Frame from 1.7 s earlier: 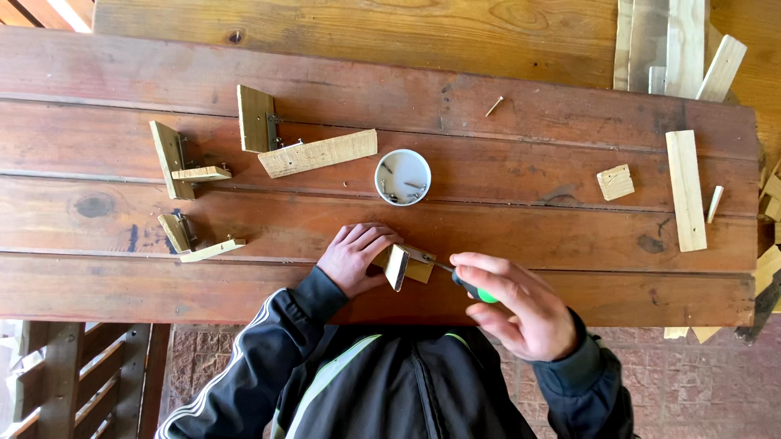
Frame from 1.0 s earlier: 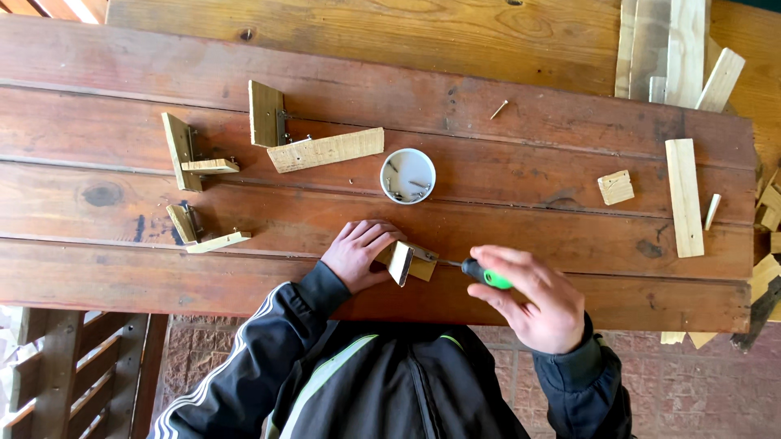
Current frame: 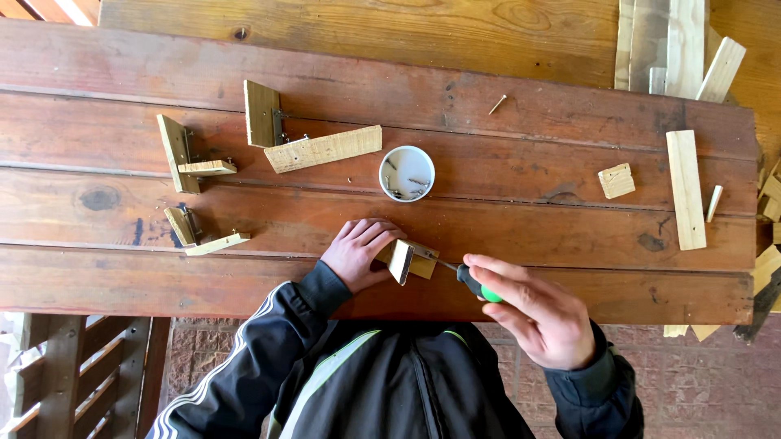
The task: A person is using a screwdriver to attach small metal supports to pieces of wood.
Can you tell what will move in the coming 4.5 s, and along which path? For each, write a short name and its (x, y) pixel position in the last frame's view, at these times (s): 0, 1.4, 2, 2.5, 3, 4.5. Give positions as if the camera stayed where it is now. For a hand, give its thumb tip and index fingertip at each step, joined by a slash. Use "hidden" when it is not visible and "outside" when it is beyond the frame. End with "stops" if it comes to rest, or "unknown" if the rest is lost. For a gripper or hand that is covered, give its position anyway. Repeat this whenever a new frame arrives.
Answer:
black and green screwdriver: (467, 277) (482, 271) (489, 278) (484, 280) (490, 274) (481, 274)
right hand: (489, 309)/(478, 272) (526, 302)/(510, 275) (494, 306)/(524, 269) (496, 303)/(522, 278) (513, 294)/(535, 268) (490, 295)/(498, 276)

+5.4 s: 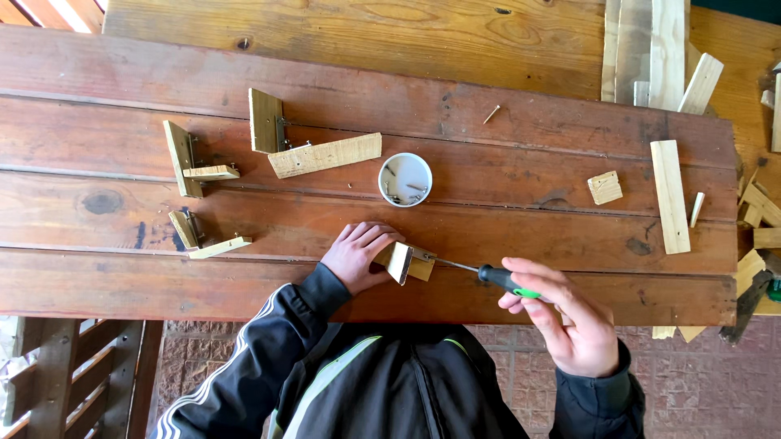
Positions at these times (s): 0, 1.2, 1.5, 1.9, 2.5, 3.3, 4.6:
black and green screwdriver: (488, 274) (492, 283) (492, 281) (467, 306) (487, 281) (509, 269) hidden
right hand: (534, 304)/(514, 281) (488, 294)/(550, 292) (496, 288)/(524, 274) (476, 337)/(490, 305) (504, 277)/(531, 257) (581, 260)/(598, 259) (406, 177)/(400, 173)

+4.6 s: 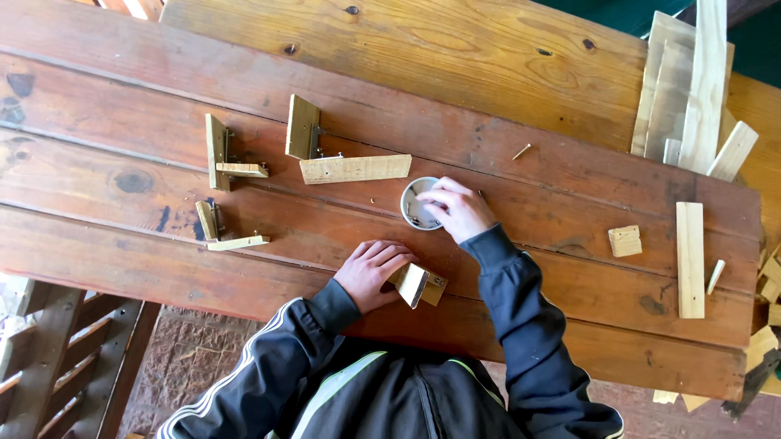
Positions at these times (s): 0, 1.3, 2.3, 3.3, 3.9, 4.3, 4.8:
right hand: (427, 204)/(421, 199) (421, 217)/(420, 215) (429, 277)/(424, 272) (420, 279)/(421, 270) (421, 280)/(425, 275) (417, 285)/(422, 269) (417, 288)/(423, 269)

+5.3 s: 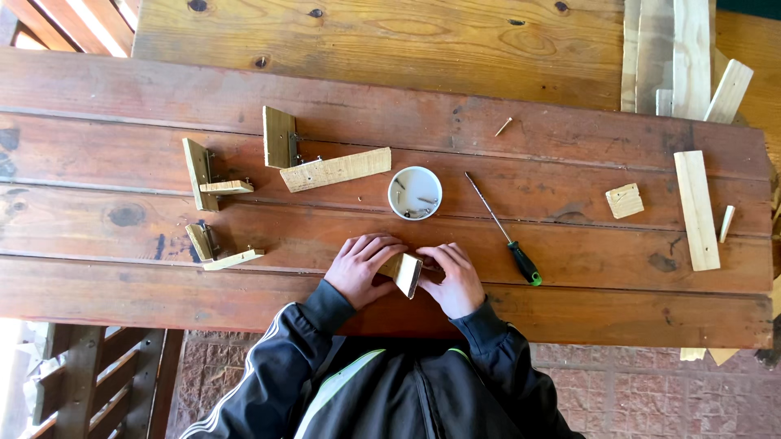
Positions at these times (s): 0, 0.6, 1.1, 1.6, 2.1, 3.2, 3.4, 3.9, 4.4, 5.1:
black and green screwdriver: (505, 234) (505, 234) (505, 234) (507, 236) (535, 277) (488, 274) (474, 276) (445, 270) (457, 266) (469, 274)
right hand: (414, 275)/(419, 257) (416, 274)/(421, 257) (428, 271)/(435, 247) (513, 267)/(527, 250) (570, 284)/(586, 267) (501, 279)/(513, 271) (473, 284)/(485, 264) (428, 287)/(429, 248) (445, 278)/(463, 246) (473, 283)/(496, 261)

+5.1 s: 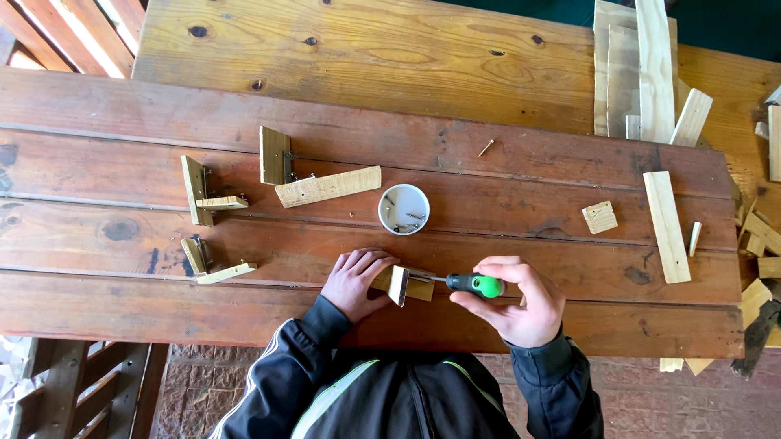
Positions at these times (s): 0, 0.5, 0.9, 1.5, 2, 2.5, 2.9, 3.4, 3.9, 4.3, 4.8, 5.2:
black and green screwdriver: (456, 282) (445, 278) (445, 270) (445, 280) (442, 280) (442, 271) (445, 274) (446, 272) (440, 274) (434, 272) (445, 275) (448, 282)
right hand: (459, 290)/(481, 269) (470, 294)/(448, 264) (431, 284)/(448, 246) (438, 296)/(462, 269) (428, 299)/(445, 270) (429, 301)/(437, 255) (430, 282)/(455, 259) (471, 283)/(456, 258) (429, 283)/(443, 249) (443, 283)/(442, 254) (434, 280)/(468, 262) (470, 299)/(459, 272)

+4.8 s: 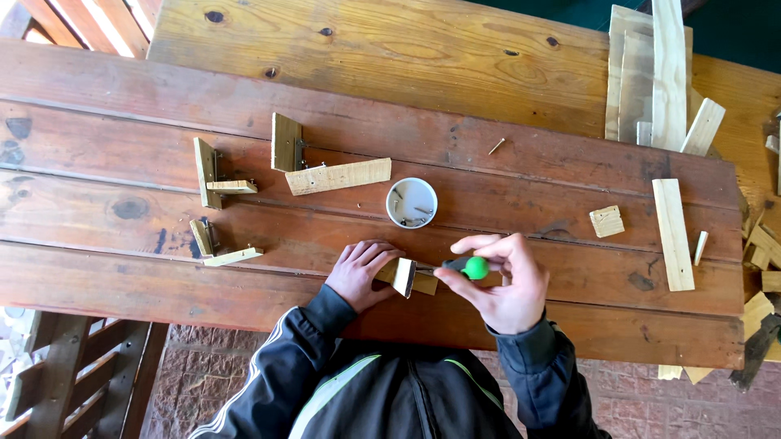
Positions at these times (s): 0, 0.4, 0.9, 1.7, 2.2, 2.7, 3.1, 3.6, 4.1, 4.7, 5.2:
black and green screwdriver: (454, 267) (457, 274) (456, 262) (528, 245) (509, 264) stops
T-shaped wood assembly with metal bracket: (408, 277) (408, 278) (406, 276) (406, 275) (404, 279) (403, 278) (398, 269) (320, 245) (301, 262) (302, 257) (304, 256)
left hand: (397, 290)/(398, 257) (395, 291)/(397, 257) (397, 291)/(398, 257) (401, 297)/(397, 248) (391, 293)/(393, 257) (389, 297)/(389, 252) (395, 292)/(388, 249) (323, 252)/(311, 227) (306, 266)/(295, 254) stops
right hand: (443, 272)/(478, 256) (478, 293)/(468, 265) (445, 266)/(474, 248) (586, 225)/(590, 248) (520, 282)/(538, 271) (423, 298)/(431, 256) (415, 292)/(420, 260) (352, 263)/(351, 243) (332, 272)/(330, 263) (333, 267)/(332, 261) (336, 270)/(337, 261)

